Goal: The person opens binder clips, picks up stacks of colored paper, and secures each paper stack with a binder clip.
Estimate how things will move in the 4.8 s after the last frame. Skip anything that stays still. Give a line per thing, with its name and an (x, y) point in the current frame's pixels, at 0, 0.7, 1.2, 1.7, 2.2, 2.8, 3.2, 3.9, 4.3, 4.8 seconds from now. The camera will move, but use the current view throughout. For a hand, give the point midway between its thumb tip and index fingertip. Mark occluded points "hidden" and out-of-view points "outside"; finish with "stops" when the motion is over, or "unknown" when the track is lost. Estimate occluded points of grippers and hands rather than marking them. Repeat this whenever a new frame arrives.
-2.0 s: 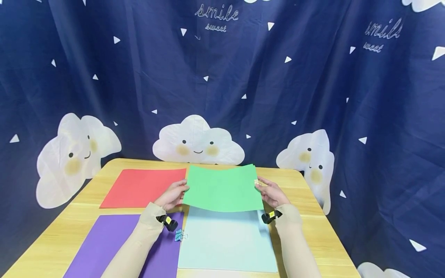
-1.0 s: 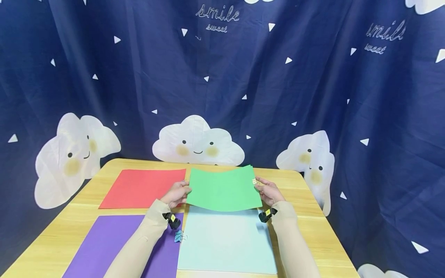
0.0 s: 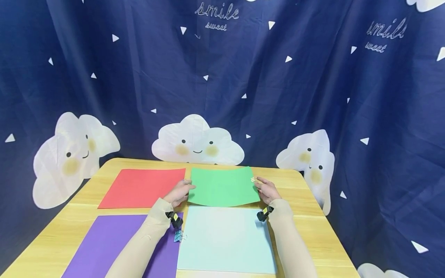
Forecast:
left hand: (191, 184) (192, 183) (192, 183) (191, 184) (188, 190) (185, 201) (186, 210) (189, 218) (189, 218) (193, 217)
right hand: (255, 181) (257, 184) (257, 184) (259, 184) (262, 187) (273, 201) (274, 214) (275, 217) stops

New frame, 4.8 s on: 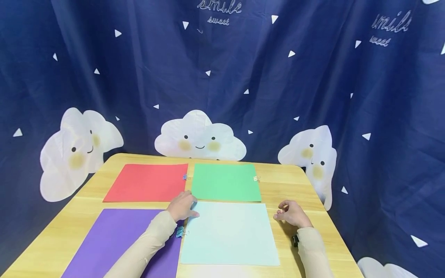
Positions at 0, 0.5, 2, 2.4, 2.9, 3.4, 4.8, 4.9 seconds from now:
light blue paper stack: (229, 232) (229, 232) (229, 230) (229, 230) (230, 229) (231, 228) (234, 214) (233, 209)
pink binder clip: (280, 213) (280, 212) (282, 207) (283, 205) stops
left hand: (196, 211) (195, 211) (200, 207) (200, 204) (201, 212) (201, 204) (200, 191) (199, 189)
right hand: (276, 214) (276, 216) (282, 207) stops

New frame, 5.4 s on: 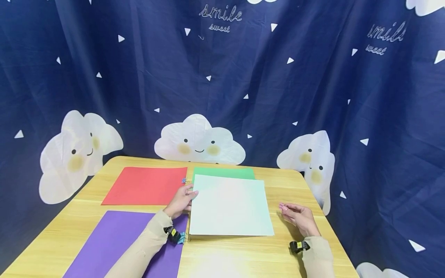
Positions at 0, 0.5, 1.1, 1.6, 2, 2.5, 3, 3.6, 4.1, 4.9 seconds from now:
light blue paper stack: (230, 206) (224, 204) (222, 205) (221, 208) stops
pink binder clip: (282, 206) (281, 207) (280, 206) (278, 206) (275, 206) (273, 207) (271, 207) stops
left hand: (193, 188) (189, 190) (187, 193) stops
right hand: (282, 208) (281, 207) (280, 206) (278, 207) (276, 207) (274, 207) (273, 209) stops

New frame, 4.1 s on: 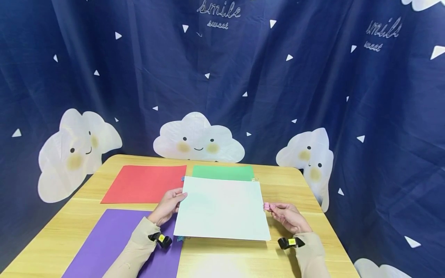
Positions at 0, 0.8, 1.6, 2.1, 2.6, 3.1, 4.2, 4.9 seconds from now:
right hand: (269, 208) (269, 207) (267, 208) (265, 209) (265, 209) (264, 206) (260, 204) (260, 206)

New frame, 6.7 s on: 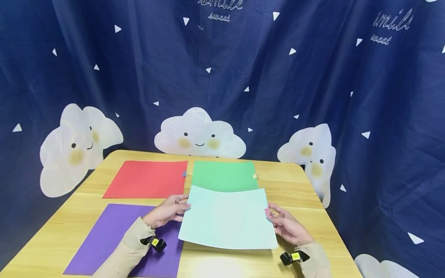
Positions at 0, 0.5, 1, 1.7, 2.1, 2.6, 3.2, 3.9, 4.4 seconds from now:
light blue paper stack: (228, 219) (231, 223) (232, 227) stops
pink binder clip: (268, 212) (271, 215) (272, 218) (273, 221) (272, 221) (272, 221) (271, 223) stops
left hand: (188, 202) (189, 204) (191, 208) (191, 214) (190, 215) (189, 214) (188, 213) (184, 209) (181, 204)
right hand: (267, 212) (269, 214) (270, 218) (270, 220) (270, 221) (270, 219) (272, 217) (275, 215) (279, 210)

